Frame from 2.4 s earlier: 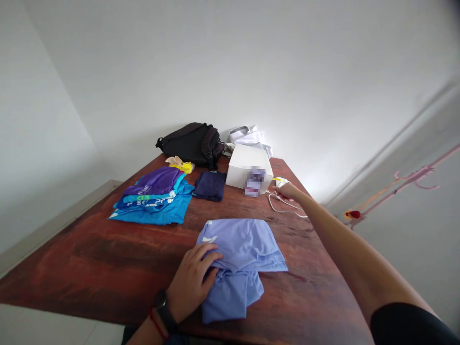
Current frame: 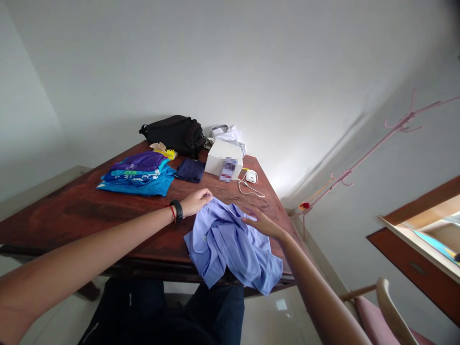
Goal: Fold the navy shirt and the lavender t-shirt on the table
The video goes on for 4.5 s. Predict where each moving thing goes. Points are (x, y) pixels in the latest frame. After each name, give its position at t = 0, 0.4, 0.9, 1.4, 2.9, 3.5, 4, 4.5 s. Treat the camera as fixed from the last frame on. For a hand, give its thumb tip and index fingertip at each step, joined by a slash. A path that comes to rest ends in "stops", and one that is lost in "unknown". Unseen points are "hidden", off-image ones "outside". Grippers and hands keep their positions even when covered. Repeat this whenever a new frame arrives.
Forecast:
lavender t-shirt: (230, 241) (232, 247) (225, 227) (228, 224) (219, 254) (206, 233) stops
left hand: (215, 198)/(212, 201) (202, 222)/(200, 218) (190, 180)/(194, 182) (174, 164)/(183, 161) (132, 159)/(142, 161) (180, 178)/(185, 180) (183, 183)/(180, 180) (157, 194)/(169, 186)

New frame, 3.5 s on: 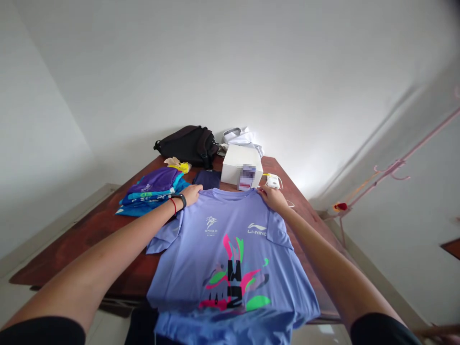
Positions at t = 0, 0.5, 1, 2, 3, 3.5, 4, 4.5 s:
stack of turquoise and purple shirts: (152, 192) (152, 192) (152, 192) (153, 181) stops
left hand: (196, 193)/(202, 195) (200, 199)/(196, 195) (175, 215)/(186, 205) (169, 193)/(172, 187) (148, 204)/(146, 201) (227, 219)/(229, 208) (226, 215)/(229, 206) (227, 217)/(231, 210)
right hand: (259, 191)/(259, 192) (259, 201)/(258, 200) (258, 230)/(257, 225) (262, 229)/(259, 225) (263, 229)/(260, 225) (262, 235)/(261, 223) (280, 235)/(279, 236) (289, 232)/(289, 235)

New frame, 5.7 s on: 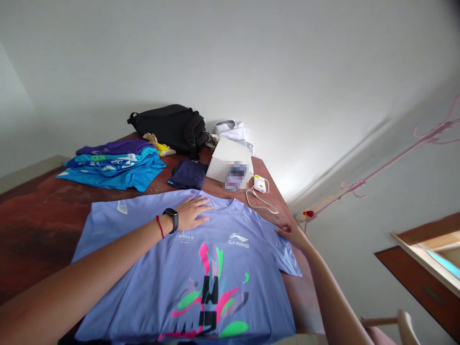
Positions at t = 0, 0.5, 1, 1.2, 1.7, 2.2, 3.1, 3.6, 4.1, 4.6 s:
left hand: (207, 219)/(213, 209) (206, 219)/(213, 209) (207, 219)/(213, 209) (206, 219)/(212, 209) (207, 218)/(212, 208) (226, 231)/(228, 217) (248, 226)/(243, 208) (256, 235)/(253, 216) (279, 302)/(285, 282) (279, 301)/(284, 278)

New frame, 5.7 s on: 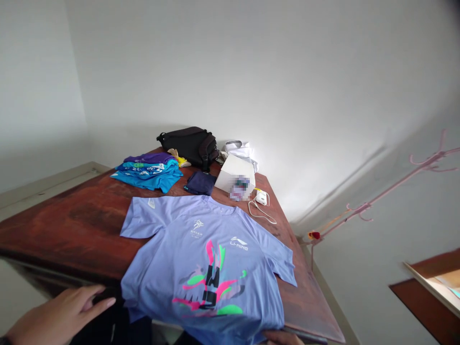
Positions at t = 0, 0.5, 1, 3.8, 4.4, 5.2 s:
lavender t-shirt: hidden hidden (198, 261) (220, 270) (208, 252) (208, 253)

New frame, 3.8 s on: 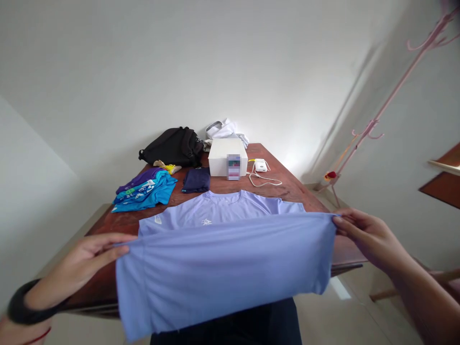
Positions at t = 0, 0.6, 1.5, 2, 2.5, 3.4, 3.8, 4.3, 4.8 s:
lavender t-shirt: (226, 254) (226, 238) stops
left hand: (126, 250)/(129, 243) (176, 193)/(177, 194) (186, 201)/(186, 194) (181, 205)/(180, 206) (182, 207)/(182, 212) (179, 217)/(183, 214) (179, 217)/(179, 219) (178, 214)/(185, 214) (172, 217)/(174, 217)

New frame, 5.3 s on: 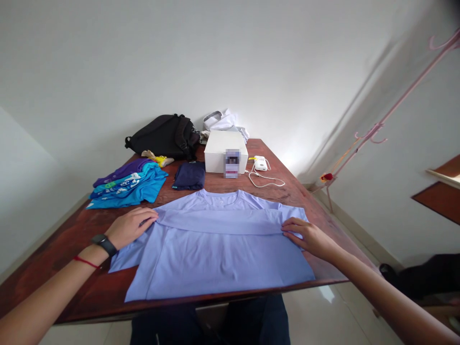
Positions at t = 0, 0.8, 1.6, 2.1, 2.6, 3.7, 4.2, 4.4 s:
lavender t-shirt: (219, 245) (220, 245) (218, 241) (217, 239) (218, 234) (221, 261) (217, 251) (220, 242)
left hand: (156, 220)/(158, 219) (148, 214)/(153, 215) (159, 191)/(162, 186) (166, 196)/(164, 190) (172, 193)/(170, 190) unknown
right hand: (287, 234)/(280, 233) (294, 225)/(288, 224) (270, 186)/(273, 190) (263, 185)/(268, 189) (266, 182)/(271, 188) (399, 268)/(387, 277) (289, 203)/(291, 208) (278, 190)/(281, 195)

